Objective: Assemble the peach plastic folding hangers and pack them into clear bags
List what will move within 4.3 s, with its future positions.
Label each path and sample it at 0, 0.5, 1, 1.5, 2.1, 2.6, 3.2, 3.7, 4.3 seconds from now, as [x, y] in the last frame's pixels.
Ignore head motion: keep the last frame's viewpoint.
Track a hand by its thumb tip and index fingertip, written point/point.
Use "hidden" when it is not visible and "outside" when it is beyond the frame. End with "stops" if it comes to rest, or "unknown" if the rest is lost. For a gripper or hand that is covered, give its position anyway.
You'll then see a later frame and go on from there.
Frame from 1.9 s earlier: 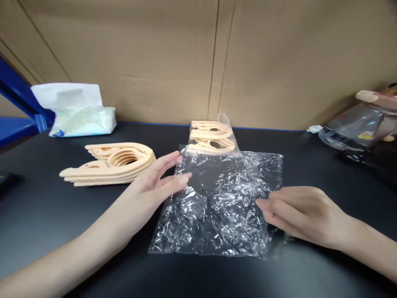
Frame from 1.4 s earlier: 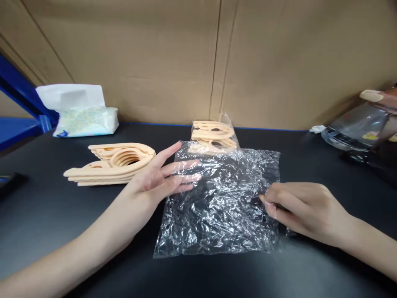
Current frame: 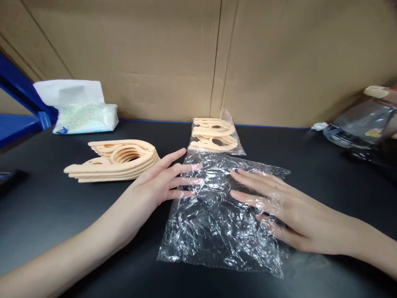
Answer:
clear plastic bag: [223, 212] [224, 222] [235, 231] [244, 234] [244, 236] [229, 217] [235, 223] [236, 228] [236, 228]
peach folding hanger: [115, 155] [115, 155] [115, 155] [115, 155] [115, 155] [115, 155] [115, 155] [107, 158] [115, 158]
left hand: [183, 160]/[186, 149] [193, 168]/[193, 156] [199, 186]/[199, 169] [206, 184]/[203, 166] [204, 185]/[199, 167] [183, 176]/[186, 158] [216, 230]/[215, 183] [210, 223]/[201, 167] [206, 217]/[200, 166]
right hand: [265, 214]/[231, 195] [268, 237]/[232, 203] [255, 246]/[228, 204] [257, 249]/[226, 226] [255, 251]/[226, 224] [284, 202]/[281, 206] [159, 148]/[143, 130] [107, 178]/[97, 135] [124, 170]/[121, 155]

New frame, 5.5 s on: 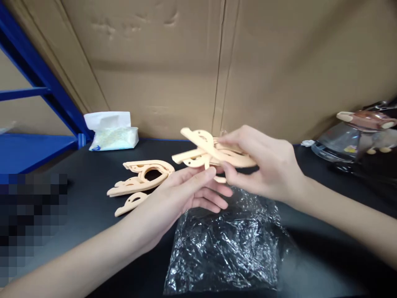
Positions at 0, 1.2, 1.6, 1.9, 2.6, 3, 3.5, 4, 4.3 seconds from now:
clear plastic bag: [227, 243] [227, 243] [227, 243] [227, 243] [227, 243] [227, 243] [227, 243] [235, 232] [237, 229]
peach folding hanger: [217, 152] [216, 199] [217, 195] [215, 197] [224, 219] [225, 215] [316, 190] [267, 208] [258, 208]
left hand: [217, 166]/[227, 177] [217, 176]/[237, 204] [223, 197]/[223, 190] [226, 203]/[221, 180] [236, 224]/[237, 194] [235, 218]/[230, 196] [195, 216]/[197, 176] [209, 236]/[207, 188] [212, 231]/[207, 187]
right hand: [225, 160]/[217, 151] [240, 202]/[234, 200] [244, 195]/[236, 194] [241, 198]/[237, 194] [238, 233]/[222, 197] [235, 228]/[221, 192] [312, 209]/[315, 154] [272, 227]/[260, 179] [268, 230]/[255, 181]

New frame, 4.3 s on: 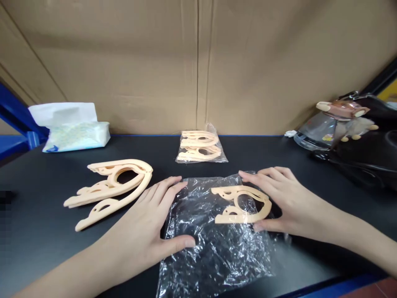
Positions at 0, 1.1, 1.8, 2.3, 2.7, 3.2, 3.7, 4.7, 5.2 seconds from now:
clear plastic bag: [218, 233] [214, 237] [213, 237] [213, 237] [227, 235] [229, 247] stops
peach folding hanger: [243, 204] [205, 199] [196, 204] [192, 203] [209, 204] stops
peach folding hanger: [112, 180] [112, 180] [112, 180] [112, 180] [112, 180] [112, 180] [109, 183] [114, 186] [121, 189]
left hand: [194, 236]/[188, 187] [191, 245]/[186, 183] [189, 244]/[187, 181] [196, 252]/[195, 188] [183, 227]/[190, 189] [187, 246]/[190, 190] [186, 248]/[190, 190] [184, 251]/[190, 193] [148, 260]/[167, 224]
right hand: [253, 226]/[239, 177] [233, 196]/[228, 168] [217, 213]/[216, 158] [216, 210]/[216, 158] [260, 183]/[249, 161] [133, 193]/[122, 153] [137, 191]/[128, 186] [145, 180]/[138, 181] [146, 178]/[143, 184]

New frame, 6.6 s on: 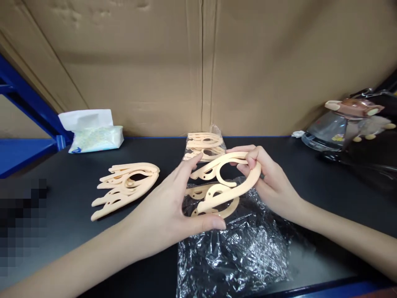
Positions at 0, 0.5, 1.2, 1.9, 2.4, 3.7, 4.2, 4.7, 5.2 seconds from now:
clear plastic bag: [234, 242] [234, 242] [234, 242] [234, 242] [234, 242] [224, 235] stops
peach folding hanger: [226, 180] [220, 190] [213, 208] [211, 215] [291, 189] [254, 230] [230, 236] [212, 240] [211, 242]
left hand: [221, 217]/[204, 156] [211, 208]/[211, 172] [220, 212]/[216, 200] [218, 204]/[208, 212] [193, 251]/[200, 188] [208, 286]/[211, 199] [206, 278]/[209, 199] [204, 276]/[208, 201] [154, 199]/[151, 154]
right hand: [240, 165]/[251, 172] [228, 200]/[229, 180] [219, 230]/[214, 178] [220, 229]/[210, 184] [287, 205]/[289, 171] [270, 252]/[256, 205] [267, 227]/[253, 203] [270, 232]/[249, 226] [288, 199]/[272, 187]

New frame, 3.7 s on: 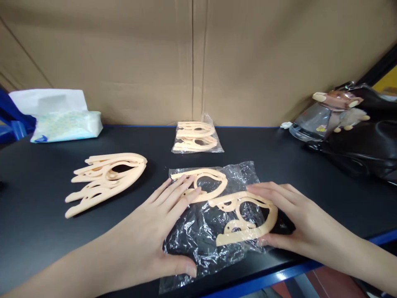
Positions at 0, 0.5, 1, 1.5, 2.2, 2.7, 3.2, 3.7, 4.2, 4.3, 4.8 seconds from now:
peach folding hanger: [244, 217] [221, 224] [203, 229] [201, 232] stops
peach folding hanger: [109, 176] [109, 176] [109, 176] [109, 176] [111, 174] [160, 182] [226, 190] [291, 174] [269, 194] [259, 191] [230, 184]
left hand: [200, 274]/[202, 189] [197, 266]/[200, 189] [196, 264]/[199, 192] [138, 192]/[134, 143] [113, 189]/[115, 159] [162, 195]/[167, 157] [218, 207]/[221, 165] [196, 206]/[200, 174] [194, 216]/[197, 174] [194, 220]/[196, 173] [200, 225]/[195, 171]
right hand: [259, 235]/[247, 193] [256, 213]/[244, 191] [260, 218]/[240, 213] [278, 185]/[263, 175] [267, 184]/[256, 177] [248, 190]/[233, 176] [228, 214]/[233, 188] [286, 192]/[293, 169] [274, 215]/[266, 181] [266, 213]/[262, 180] [237, 204]/[236, 164]

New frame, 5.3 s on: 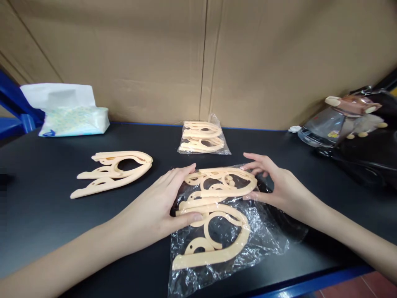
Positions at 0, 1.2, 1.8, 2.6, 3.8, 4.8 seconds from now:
clear plastic bag: [226, 227] [219, 230] [219, 233] [222, 231] stops
peach folding hanger: [223, 184] [209, 188] stops
peach folding hanger: [115, 171] [115, 171] [115, 171] [115, 171] [208, 184] [318, 214]
left hand: [200, 213]/[196, 166] [198, 204]/[200, 175] [186, 232]/[190, 170] [124, 183]/[124, 145] [201, 204]/[211, 152] [196, 214]/[206, 179]
right hand: [245, 191]/[243, 157] [237, 194]/[234, 173] [239, 196]/[235, 174] [271, 170]/[261, 162] [242, 227]/[252, 153] [318, 232]/[321, 169]

